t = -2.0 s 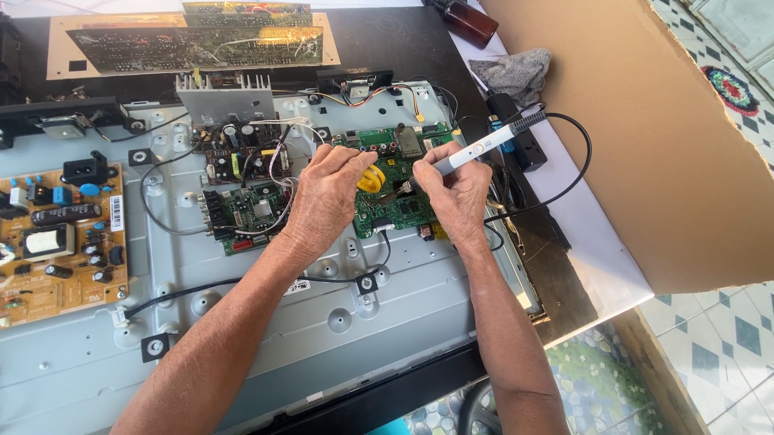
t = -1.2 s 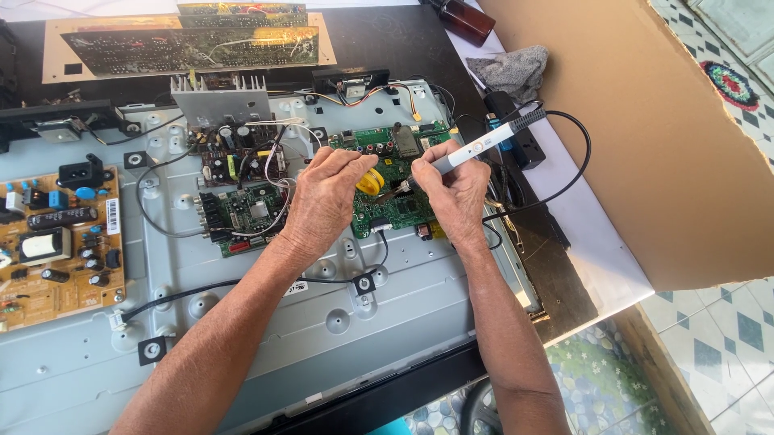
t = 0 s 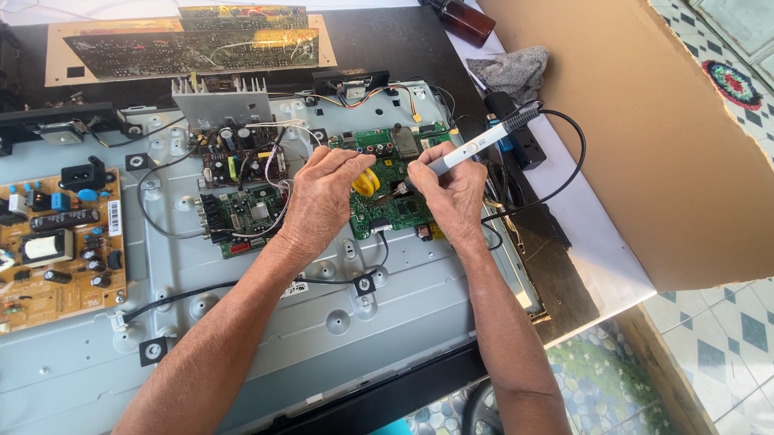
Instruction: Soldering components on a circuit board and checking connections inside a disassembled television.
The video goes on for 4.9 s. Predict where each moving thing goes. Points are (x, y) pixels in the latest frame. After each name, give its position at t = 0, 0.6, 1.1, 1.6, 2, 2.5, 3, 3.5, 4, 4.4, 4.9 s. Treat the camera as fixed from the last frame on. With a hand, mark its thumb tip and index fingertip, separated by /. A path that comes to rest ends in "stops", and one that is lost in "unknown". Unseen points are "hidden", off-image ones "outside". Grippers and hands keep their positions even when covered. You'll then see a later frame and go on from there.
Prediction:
left hand: (351, 175)/(372, 158) (350, 170)/(372, 156) (353, 171)/(374, 157) (354, 173)/(372, 160) (354, 172)/(373, 160) (354, 173)/(373, 161) (355, 173)/(374, 161) (353, 171)/(375, 159) (352, 170)/(371, 157) (350, 168)/(366, 151) (346, 165)/(359, 147)

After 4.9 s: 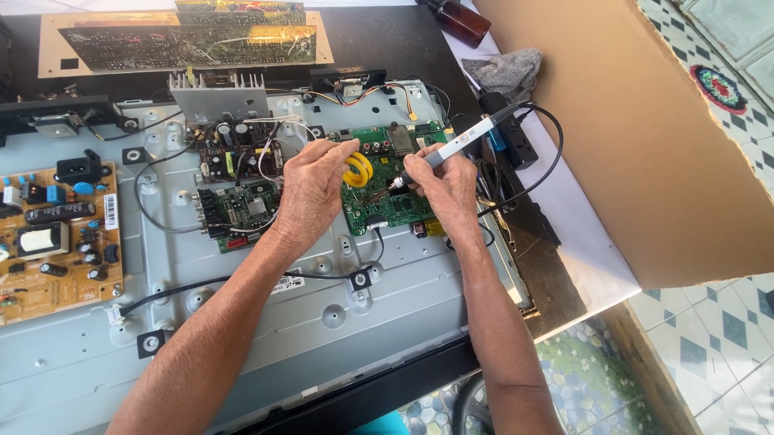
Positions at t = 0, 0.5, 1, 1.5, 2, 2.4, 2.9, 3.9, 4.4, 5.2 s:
white and gray soldering iron: (460, 143) (458, 143) (469, 143) (519, 144) (520, 160) stops
yellow solder wire spool: (357, 170) (357, 172) (365, 167) (408, 185) (408, 188) (410, 188) (412, 186) (415, 191) stops
left hand: (345, 162)/(357, 144) (344, 160)/(360, 144) (353, 160)/(365, 141) (397, 180)/(410, 160) (400, 185)/(408, 167) (401, 187)/(411, 168) (404, 184)/(413, 166) (405, 188)/(417, 172) stops
right hand: (408, 157)/(413, 166) (408, 156)/(413, 164) (419, 154)/(422, 163) (464, 147)/(465, 159) (462, 171)/(463, 179) (459, 172)/(460, 180) (462, 172)/(463, 180) stops

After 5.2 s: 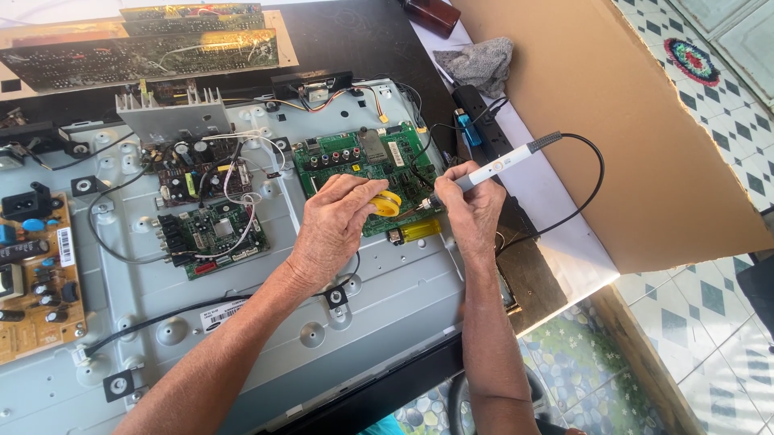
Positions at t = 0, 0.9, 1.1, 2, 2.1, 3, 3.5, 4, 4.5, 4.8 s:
white and gray soldering iron: (492, 168) (498, 169) (494, 170) (498, 170) (495, 169) (496, 169) (507, 176) (486, 178) (480, 180) (478, 180)
yellow solder wire spool: (386, 204) (386, 202) (385, 203) (385, 203) (386, 203) (385, 201) (382, 164) (380, 164) (384, 168) (388, 170)
left hand: (374, 200)/(386, 183) (374, 199)/(385, 182) (374, 199)/(385, 183) (374, 199)/(387, 183) (375, 200)/(386, 183) (374, 201)/(385, 182) (375, 164)/(381, 143) (369, 164)/(378, 145) (375, 167)/(385, 146) (378, 167)/(388, 151)
right hand: (437, 179)/(438, 188) (442, 178)/(443, 187) (439, 179)/(440, 188) (444, 179)/(444, 186) (441, 180)/(443, 187) (443, 178)/(443, 185) (459, 168)/(456, 173) (435, 169)/(439, 171) stops

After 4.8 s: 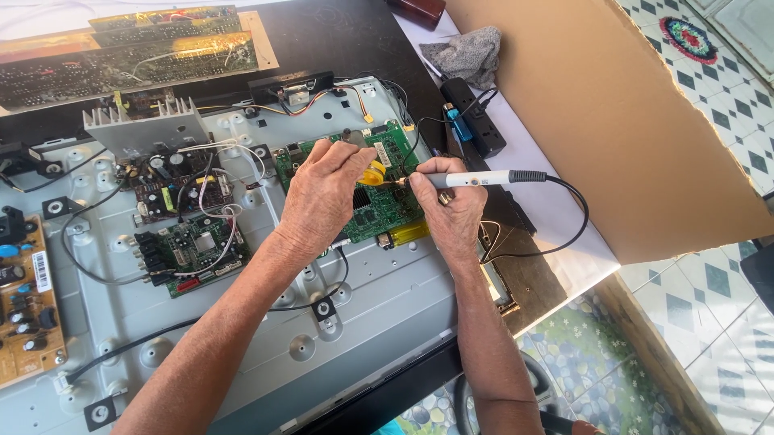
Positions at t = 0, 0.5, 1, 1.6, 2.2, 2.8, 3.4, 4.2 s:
white and gray soldering iron: (464, 179) (464, 180) (462, 182) (472, 182) (458, 183) (337, 194) (270, 215) (223, 244)
yellow solder wire spool: (371, 173) (372, 174) (376, 173) (354, 158) (243, 181) (52, 275) (66, 271) (45, 285)
left hand: (361, 170)/(370, 153) (363, 173)/(373, 157) (369, 169)/(377, 152) (346, 156)/(354, 135) (232, 188)/(224, 156) (46, 284)/(16, 257) (67, 281)/(40, 248) (42, 297)/(14, 265)
right hand: (413, 170)/(419, 170) (414, 168)/(420, 167) (412, 171)/(417, 168) (419, 170)/(422, 170) (403, 175)/(407, 172) (260, 222)/(256, 192) (203, 251)/(198, 226) (167, 294)/(157, 268)

